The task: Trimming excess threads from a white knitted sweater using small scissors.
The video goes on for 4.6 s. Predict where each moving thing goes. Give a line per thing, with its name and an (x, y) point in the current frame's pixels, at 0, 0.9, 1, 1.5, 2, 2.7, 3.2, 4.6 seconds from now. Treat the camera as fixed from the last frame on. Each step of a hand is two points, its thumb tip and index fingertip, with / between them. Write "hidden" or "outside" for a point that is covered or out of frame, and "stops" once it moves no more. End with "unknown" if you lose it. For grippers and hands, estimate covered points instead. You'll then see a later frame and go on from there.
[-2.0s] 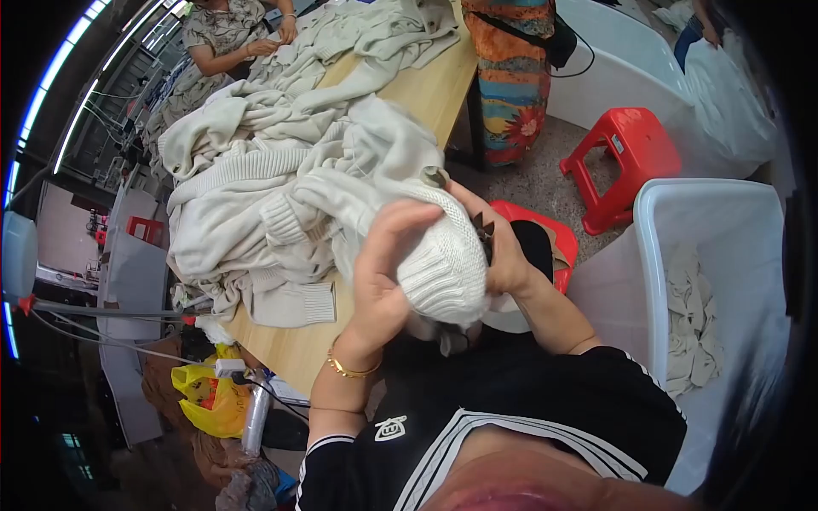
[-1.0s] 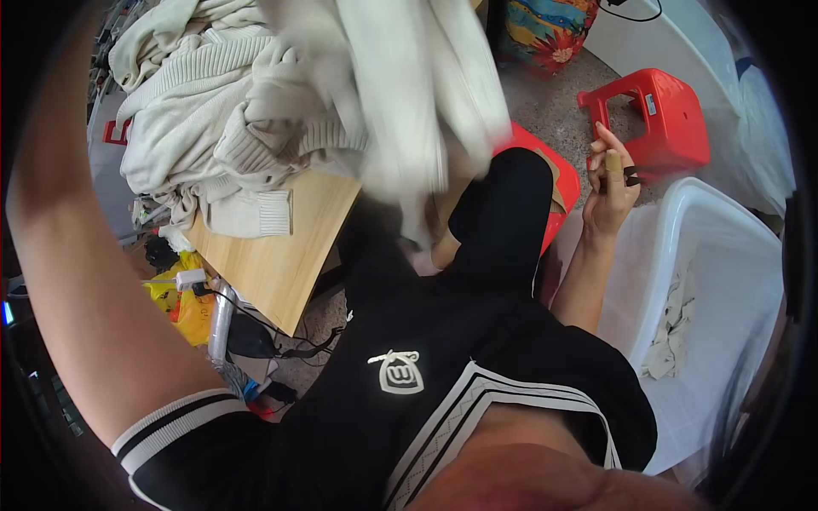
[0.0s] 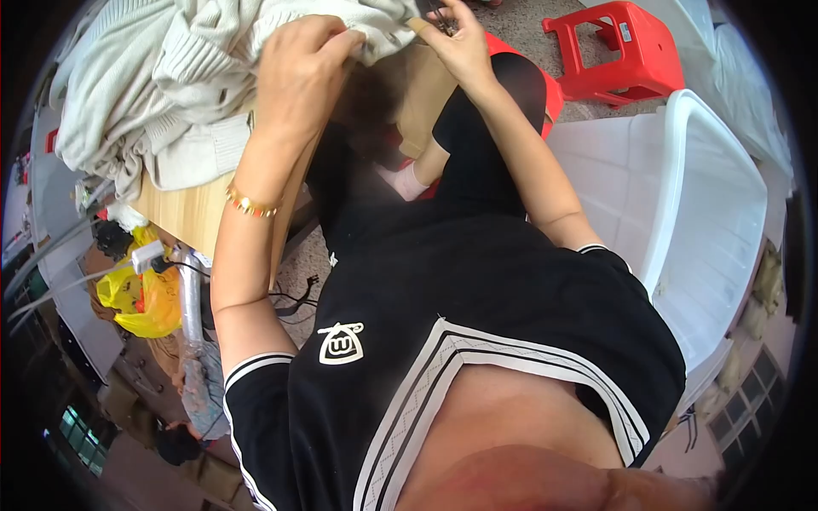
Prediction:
white knitted sweater with buttons: (339, 19) (251, 152) (241, 165) (252, 166) (243, 158) (251, 147) (256, 148) (273, 151)
small black thread scissors: (441, 18) (284, 155) (268, 172) (257, 186) (267, 181) (273, 164) (272, 167) (285, 145)
left hand: (335, 53)/(351, 39) (213, 222)/(206, 187) (215, 219)/(205, 187) (218, 212)/(215, 184) (245, 200)/(221, 176) (254, 191)/(235, 169) (258, 190)/(238, 165) (253, 180)/(248, 166)
right hand: (412, 25)/outside (283, 178)/(239, 136) (272, 194)/(228, 161) (267, 198)/(233, 176) (266, 199)/(237, 166) (280, 173)/(252, 154) (278, 168)/(256, 156) (288, 160)/(262, 139)

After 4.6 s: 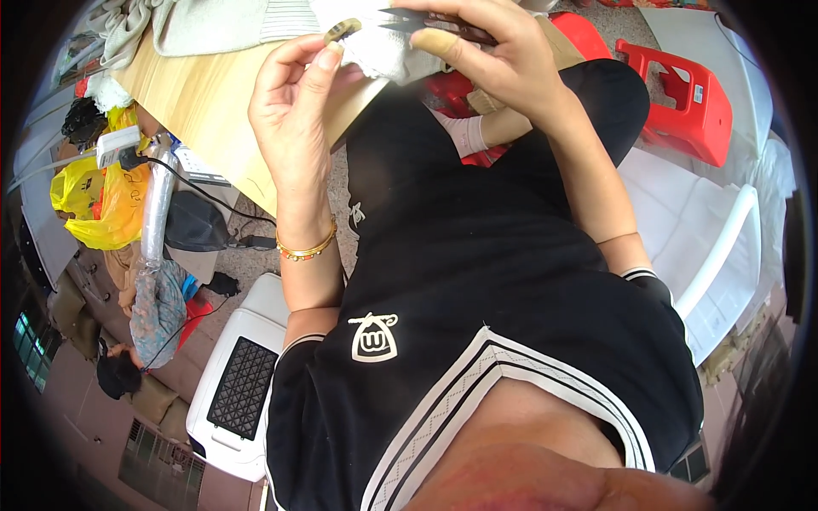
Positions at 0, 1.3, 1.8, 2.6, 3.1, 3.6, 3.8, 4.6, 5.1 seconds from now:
white knitted sweater with buttons: (373, 28) (371, 16) (347, 24) (352, 30) (360, 16) (351, 7) (355, 6) (361, 5) (363, 6)
small black thread scissors: (424, 22) (397, 32) (427, 12) (407, 27) (397, 42) (382, 37) stops
left hand: (325, 55)/(321, 36) (334, 54)/(332, 36) (219, 52)/(219, 38) (343, 54)/(336, 46) (325, 62)/(327, 49) (326, 54)/(322, 36) (326, 53)/(323, 35) (332, 52)/(329, 35) (322, 53)/(320, 36)
right hand: (412, 44)/outside (407, 48)/(390, 4) (416, 28)/outside (406, 42)/(394, 8) (400, 59)/(387, 27) (395, 49)/(381, 13) (395, 45)/(381, 9) (394, 40)/(381, 12) (394, 36)/(386, 8)

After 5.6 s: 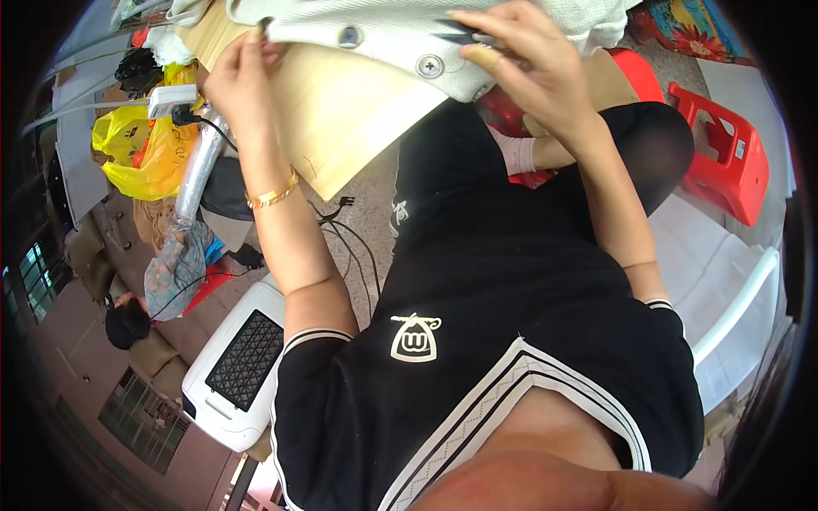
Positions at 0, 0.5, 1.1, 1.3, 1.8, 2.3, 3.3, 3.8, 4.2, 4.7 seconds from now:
white knitted sweater with buttons: (403, 28) (420, 44) (422, 33) (423, 22) (424, 22) (426, 30) outside outside (460, 24) outside
small black thread scissors: (467, 34) (448, 45) (441, 39) (440, 41) (443, 43) (449, 49) hidden hidden outside outside
left hand: (252, 32)/(259, 28) (396, 66)/(390, 50) (386, 52)/(382, 44) (381, 55)/(384, 47) (398, 53)/(400, 43) (410, 57)/(411, 49) outside (312, 28)/outside (395, 33)/(374, 11) (401, 29)/(380, 28)
right hand: (471, 51)/(467, 10) (448, 58)/(436, 24) (451, 53)/(437, 23) (448, 53)/(433, 23) (455, 54)/(443, 24) (460, 55)/(446, 31) unknown

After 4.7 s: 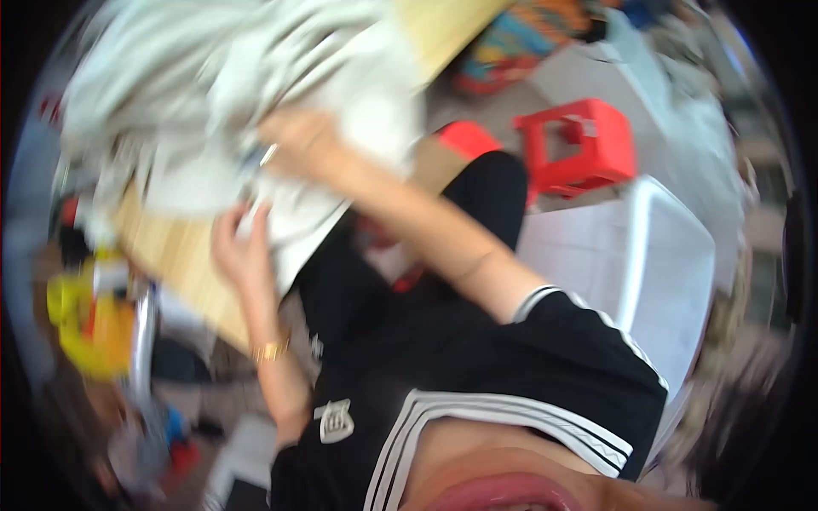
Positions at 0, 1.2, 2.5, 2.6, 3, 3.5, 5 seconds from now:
white knitted sweater with buttons: (326, 128) (306, 113) (279, 220) (280, 218) (281, 215) (278, 217) (293, 226)
small black thread scissors: (259, 157) (241, 177) (254, 192) (255, 189) (256, 186) (257, 190) hidden
left hand: (255, 213)/(241, 216) (237, 216)/(234, 221) (216, 191)/(206, 187) (216, 191)/(207, 188) (217, 191)/(209, 188) (220, 190)/(213, 188) (221, 254)/(215, 249)
right hand: (256, 162)/(258, 145) (244, 174)/(257, 161) (268, 195)/(251, 174) (269, 191)/(252, 171) (269, 191)/(255, 169) (269, 193)/(256, 174) (266, 179)/(255, 160)

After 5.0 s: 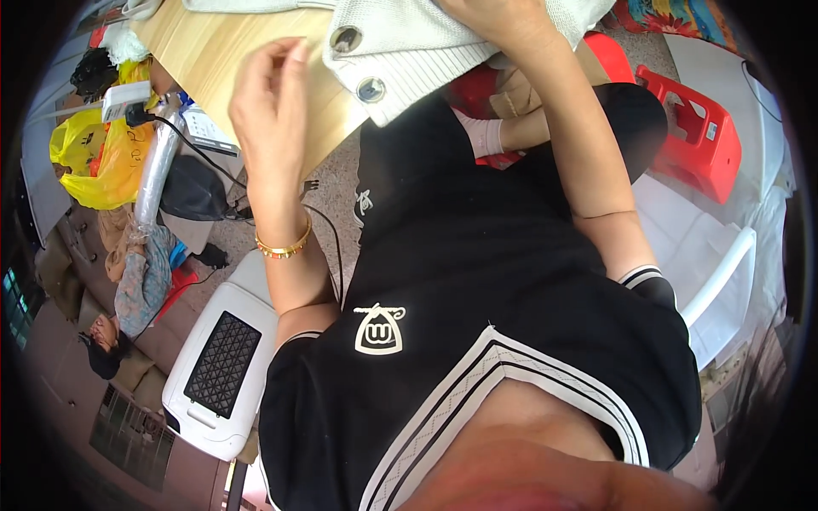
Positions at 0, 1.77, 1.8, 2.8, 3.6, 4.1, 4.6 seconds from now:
white knitted sweater with buttons: (422, 38) (430, 32) (432, 33) (430, 35) (436, 42) (438, 42) (439, 51)
small black thread scissors: hidden outside outside (449, 15) (441, 20) (441, 20) (454, 5)
left hand: (299, 44)/(292, 40) (354, 14)/outside (356, 15)/outside (370, 17)/(370, 5) (385, 21)/(385, 9) (383, 24)/(388, 12) (337, 18)/(344, 4)
right hand: outside (398, 12)/outside (399, 15)/outside (442, 40)/outside (450, 42)/outside (442, 36)/(434, 1) (402, 18)/outside

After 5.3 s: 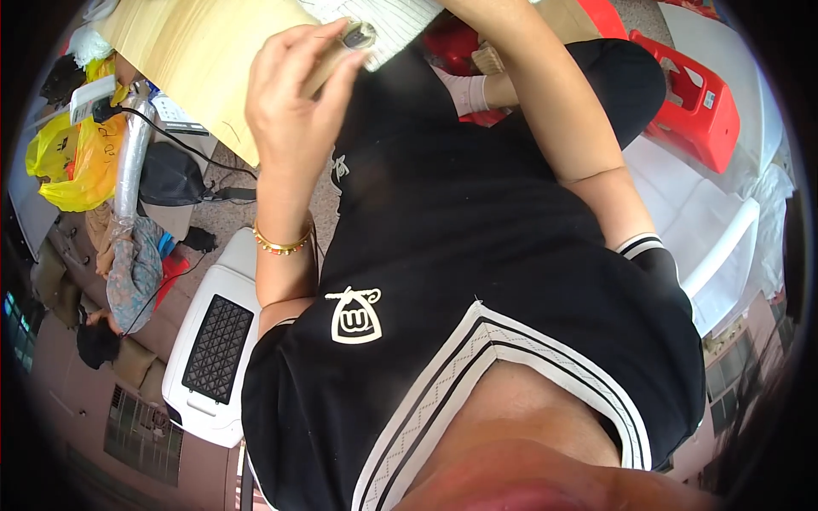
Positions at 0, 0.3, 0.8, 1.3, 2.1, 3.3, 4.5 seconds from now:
white knitted sweater with buttons: (390, 18) (372, 24) (360, 18) (353, 11) (357, 7) (356, 7) (363, 22)
small black thread scissors: (398, 13) (391, 39) (382, 37) (375, 25) (400, 12) (366, 12) (414, 20)
left hand: (350, 51)/(336, 25) (351, 55)/(332, 16) (344, 48)/(329, 23) (339, 43)/(331, 40) (340, 28)/(331, 21) (324, 26)/(316, 25) (365, 55)/(353, 35)
right hand: outside (397, 26)/(358, 6) (389, 35)/(358, 13) (387, 26)/(360, 7) (400, 31)/outside (387, 20)/(392, 13) (412, 33)/outside

